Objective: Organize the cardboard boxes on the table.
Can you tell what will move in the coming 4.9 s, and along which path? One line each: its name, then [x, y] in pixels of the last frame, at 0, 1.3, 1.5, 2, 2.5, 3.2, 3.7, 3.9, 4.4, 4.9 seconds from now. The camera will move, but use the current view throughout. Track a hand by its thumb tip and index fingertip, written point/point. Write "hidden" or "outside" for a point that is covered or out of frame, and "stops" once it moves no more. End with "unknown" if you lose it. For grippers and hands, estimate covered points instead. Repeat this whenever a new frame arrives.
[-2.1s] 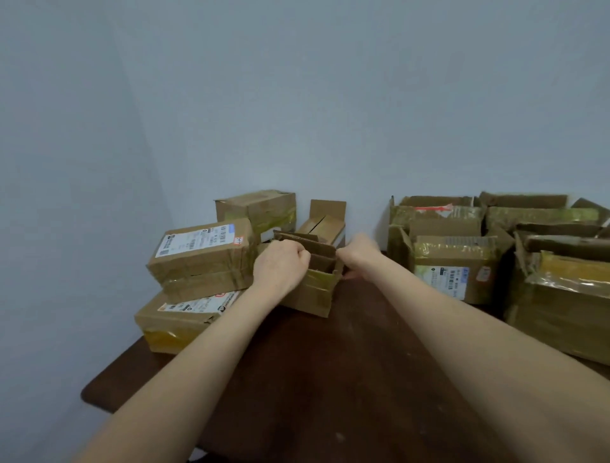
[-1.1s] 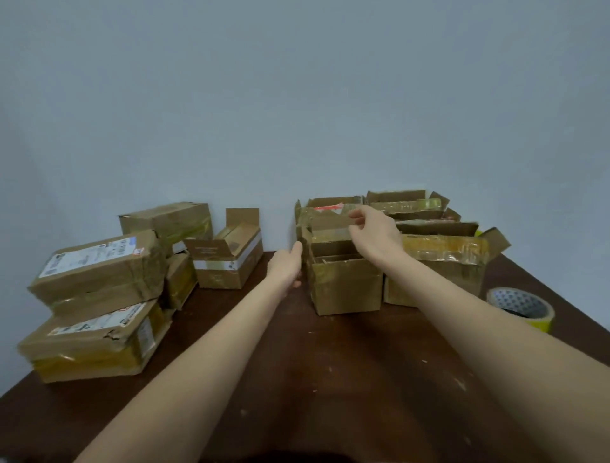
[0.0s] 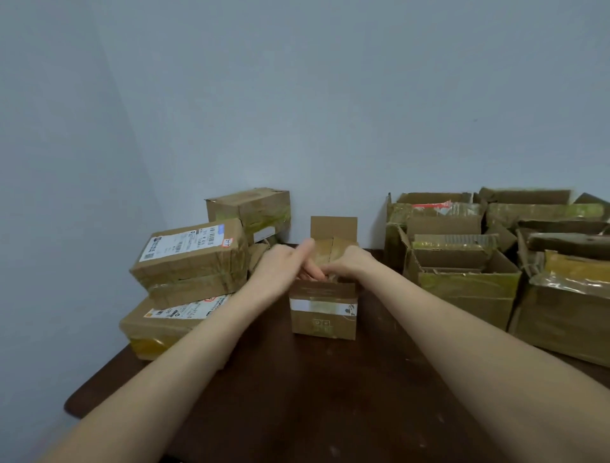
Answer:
long narrow box with white tape: [326, 288] [336, 175] [349, 166] [360, 158] [356, 154] [343, 96] stops
box with blue-cornered shipping label: [191, 260] [191, 260] [191, 260] [191, 260] [191, 260] [202, 260] [253, 207] [281, 206] [319, 203] [297, 252]
left hand: [316, 242]/[325, 271] [293, 219]/[292, 223] [307, 222]/[310, 225] [331, 221]/[330, 224] [342, 219]/[339, 223] [180, 217]/[157, 213] [222, 176]/[220, 172] [246, 184]/[251, 173] [274, 188]/[284, 192] [274, 243]/[263, 237]
right hand: [309, 272]/[337, 273] [371, 229]/[370, 232] [375, 226]/[385, 214] [374, 225]/[392, 206] [375, 217]/[391, 209] [225, 221]/[243, 232] [287, 183]/[288, 184] [342, 166]/[322, 194] [357, 200]/[349, 206] [350, 218]/[338, 220]

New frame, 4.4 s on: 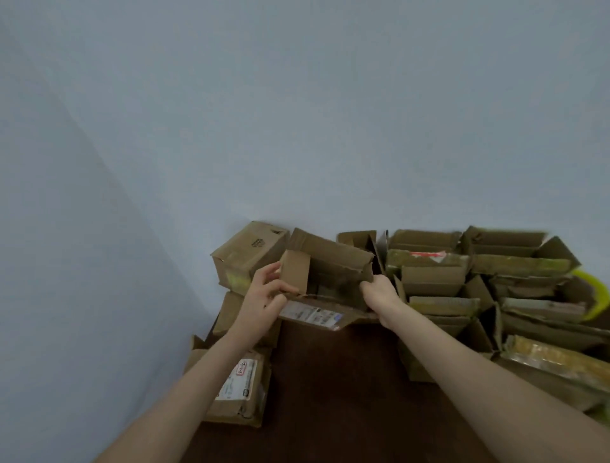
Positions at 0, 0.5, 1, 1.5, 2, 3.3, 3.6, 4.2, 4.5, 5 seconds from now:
long narrow box with white tape: [360, 248] [360, 248] [356, 267] [355, 265] [331, 267] [344, 262] [345, 251] stops
box with blue-cornered shipping label: [326, 284] [310, 328] [343, 347] [345, 349] [345, 349] [345, 349] [342, 348] [340, 297] [354, 292] [363, 290]
left hand: [288, 296]/[297, 296] [290, 328]/[277, 315] [307, 319]/[309, 322] [344, 266]/[367, 242] [335, 276]/[341, 273] [333, 273]/[322, 256] [323, 321]/[310, 318] [304, 290]/[301, 284] [320, 282]/[322, 281] [261, 240]/[244, 226]
right hand: [361, 284]/[354, 287] [358, 313]/[348, 315] [370, 273]/[378, 268] [374, 273]/[380, 257] [373, 250]/[367, 243] [354, 270]/[367, 258] [356, 320]/[382, 296] [384, 288]/[379, 282] [389, 285]/[387, 284] [295, 256]/[301, 239]

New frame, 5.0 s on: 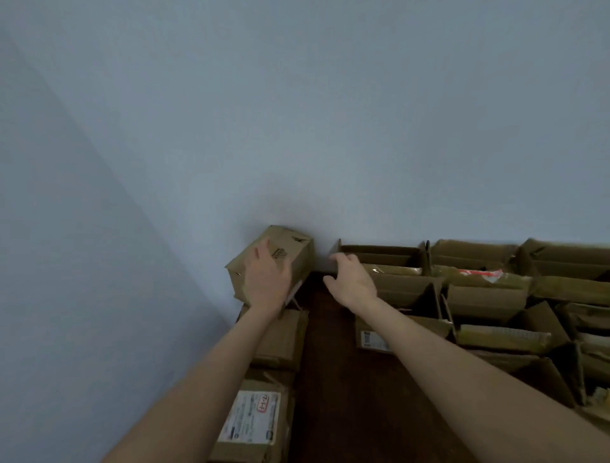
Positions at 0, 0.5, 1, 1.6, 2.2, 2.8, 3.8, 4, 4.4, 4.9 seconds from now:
box with blue-cornered shipping label: [402, 315] [402, 315] [402, 315] [402, 315] [402, 315] [402, 315] [384, 302] [381, 301] stops
box with black printed logo: [272, 264] [275, 265] [304, 293] [306, 308] [328, 363] [361, 360] [381, 367] stops
small box with black-and-white label: hidden hidden hidden [274, 280] [274, 280] [274, 280] [274, 280] [274, 280] [273, 272] [264, 266]
left hand: [285, 255]/[265, 237] [263, 263]/[258, 263] [269, 320]/[284, 304] [250, 302]/[250, 304] [271, 329]/[269, 330] [309, 335]/[310, 329] [320, 333]/[314, 327] [326, 323]/[321, 322] [266, 277]/[256, 267] [257, 263]/[244, 269]
right hand: [325, 273]/[330, 252] [280, 275]/[293, 268] [334, 263]/[361, 262] [369, 304]/[364, 305] [406, 365]/[409, 363] [424, 362]/[422, 368] [355, 299]/[347, 300] [356, 279]/[352, 283] [303, 263]/[307, 252] [281, 259]/[281, 271]

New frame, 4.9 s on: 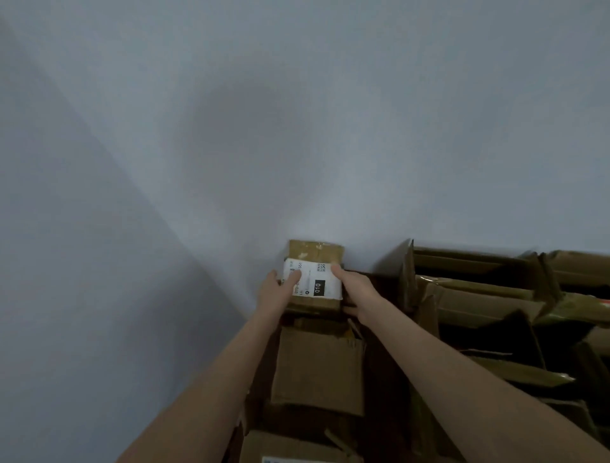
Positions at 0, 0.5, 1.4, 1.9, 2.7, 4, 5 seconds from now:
small box with black-and-white label: [314, 277] [329, 286] [352, 239] [363, 211] [360, 273] [370, 257] [370, 257]
small box with orange tape: [319, 368] [319, 368] [319, 368] [343, 333] [338, 341] [349, 316] [340, 327]
left hand: [298, 267]/[277, 270] [284, 260]/[295, 277] [279, 238]/[296, 240] [311, 297]/[322, 294] [327, 266]/[326, 266] [301, 363]/[304, 368] [281, 310]/[287, 316]
right hand: [333, 266]/[330, 279] [364, 287]/[356, 273] [411, 234]/[395, 240] [418, 227]/[403, 226] [402, 276]/[389, 272] [409, 317]/[398, 318] [414, 323]/[402, 320]

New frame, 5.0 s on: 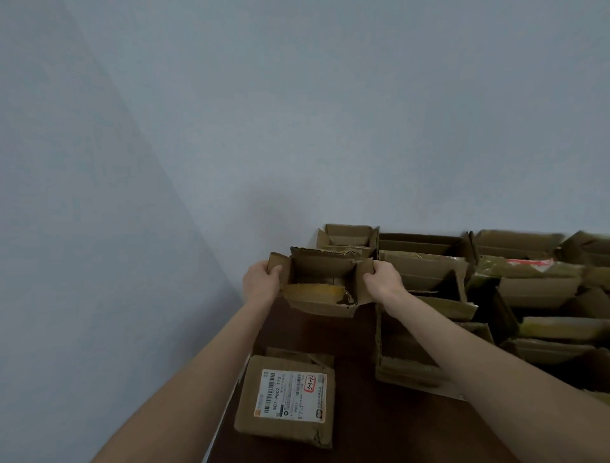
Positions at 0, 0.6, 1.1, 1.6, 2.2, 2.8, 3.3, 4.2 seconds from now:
small box with orange tape: [320, 283] [339, 286] [333, 283] [337, 278] stops
box with red-stamped label and orange tape: [288, 396] [288, 396] [288, 396] [288, 391] [299, 335] [306, 345] [305, 339] [319, 325]
left hand: [277, 264]/[281, 269] [301, 266]/[298, 265] [286, 281]/[279, 276] [252, 345]/[234, 341] [250, 319]/[255, 324] [249, 335]/[256, 334] [282, 376]/[286, 334] [290, 336]/[283, 314]
right hand: [367, 271]/[361, 272] [361, 267]/[360, 256] [331, 286]/[328, 266] [310, 349]/[323, 325] [329, 326]/[336, 323] [357, 341]/[351, 338] [354, 333]/[347, 336] [369, 319]/[367, 316]

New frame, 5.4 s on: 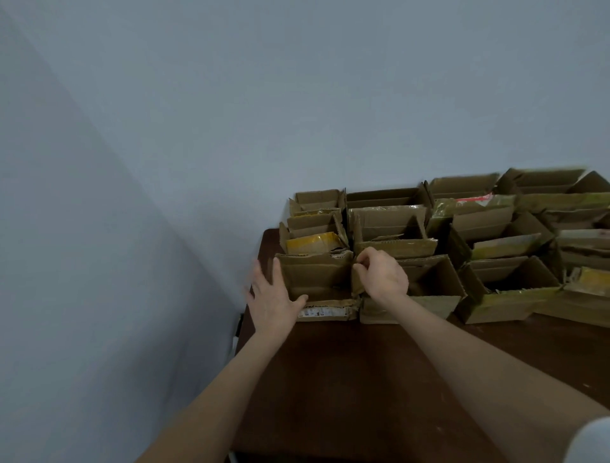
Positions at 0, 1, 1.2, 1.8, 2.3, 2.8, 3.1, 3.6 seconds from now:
small box with yellowish tape: [508, 289] [508, 289] [508, 289] [508, 289] [505, 296] [464, 276] [463, 279] [471, 284]
large box with orange-taped flap: [581, 291] [581, 291] [581, 291] [581, 291] [581, 291] [599, 289] [570, 275] [584, 278]
left hand: [304, 292]/[274, 258] [331, 298]/[347, 285] [340, 295]/[347, 273] [412, 247]/[413, 222] [517, 277]/[506, 245] [472, 276]/[478, 274] [472, 282]/[479, 280] [480, 290]/[488, 283]
right hand: [357, 261]/[360, 253] [418, 300]/[401, 285] [411, 293]/[405, 273] [446, 261]/[449, 237] [522, 251]/[520, 227] [591, 288]/[571, 266] [583, 280]/[553, 266] [601, 291]/[566, 266]

